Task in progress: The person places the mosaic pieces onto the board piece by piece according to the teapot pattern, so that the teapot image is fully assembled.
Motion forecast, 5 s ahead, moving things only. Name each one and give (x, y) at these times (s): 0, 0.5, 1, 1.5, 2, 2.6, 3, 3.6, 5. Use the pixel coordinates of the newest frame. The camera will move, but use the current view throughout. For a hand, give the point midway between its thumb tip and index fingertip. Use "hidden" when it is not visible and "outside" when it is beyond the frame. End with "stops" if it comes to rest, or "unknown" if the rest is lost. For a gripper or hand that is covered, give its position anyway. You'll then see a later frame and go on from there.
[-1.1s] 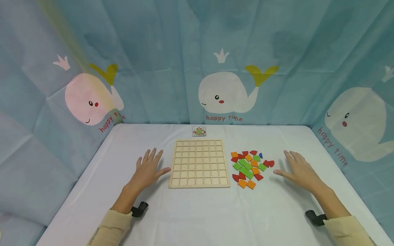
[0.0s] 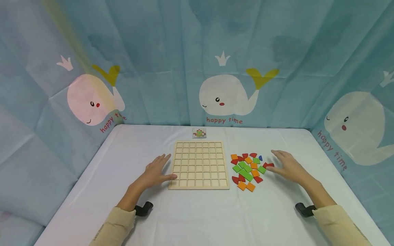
blue semicircle tile: (260, 158) (260, 158) (260, 158) (261, 158) (260, 158) (259, 157) (255, 153) (231, 146) (198, 145)
left hand: (168, 166) (172, 172) (172, 175) stops
right hand: (267, 161) (262, 160) (257, 159) (258, 160) (258, 160) (258, 159) (252, 155) (228, 147) (195, 146)

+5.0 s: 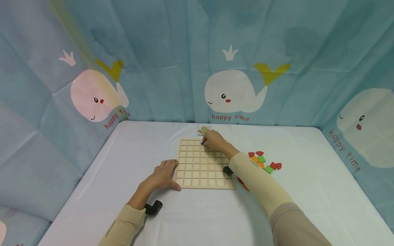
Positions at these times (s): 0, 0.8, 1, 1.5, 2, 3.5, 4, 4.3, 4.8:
red quarter-circle tile: (260, 154) (260, 154) (260, 154) (260, 154) (259, 154) (242, 145) (227, 144) (219, 144) (206, 145)
right hand: (200, 144) (212, 140) (222, 140) (246, 147) (256, 154) (239, 146) (224, 145) (215, 145) (203, 146)

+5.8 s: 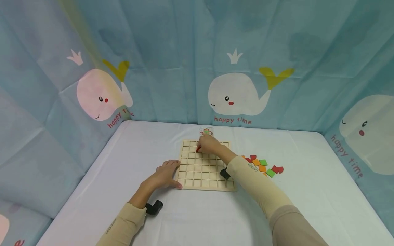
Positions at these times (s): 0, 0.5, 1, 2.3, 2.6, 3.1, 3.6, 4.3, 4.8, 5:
orange square tile: (256, 163) hidden hidden (256, 162) (256, 162) (256, 162) (254, 159) (227, 150) (210, 149) (206, 149)
right hand: (194, 152) (198, 147) (222, 144) (252, 164) (252, 164) (252, 164) (250, 162) (223, 152) (206, 150) (201, 149)

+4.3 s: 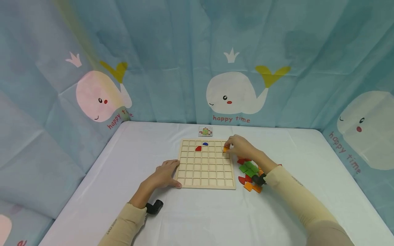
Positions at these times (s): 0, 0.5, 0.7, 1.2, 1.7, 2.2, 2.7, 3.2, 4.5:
orange square tile: (226, 149) (209, 148) (205, 148) stops
right hand: (222, 151) (205, 149) (200, 149) (199, 150) (205, 146) (230, 147) (246, 155) (250, 158) (241, 160)

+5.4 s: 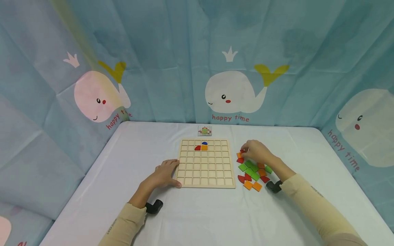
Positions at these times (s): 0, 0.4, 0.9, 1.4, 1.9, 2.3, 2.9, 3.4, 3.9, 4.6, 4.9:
red quarter-circle tile: (243, 151) (236, 147) (226, 145) (218, 144) (211, 146) stops
right hand: (238, 155) (231, 150) (221, 148) (212, 147) (206, 148) (205, 149) (212, 143) (229, 144) (246, 152) (258, 161) (259, 161)

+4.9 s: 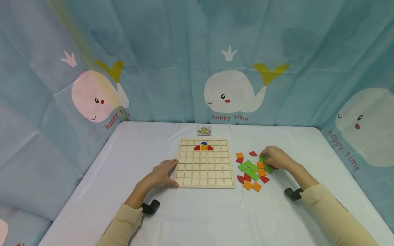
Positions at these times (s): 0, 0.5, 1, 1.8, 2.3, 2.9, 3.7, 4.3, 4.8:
green square tile: (262, 159) (262, 157) (253, 153) (228, 148) (213, 147) (201, 150) (197, 153) stops
right hand: (259, 161) (259, 159) (249, 154) (225, 150) (208, 149) (196, 152) (192, 154) (199, 148) (223, 150)

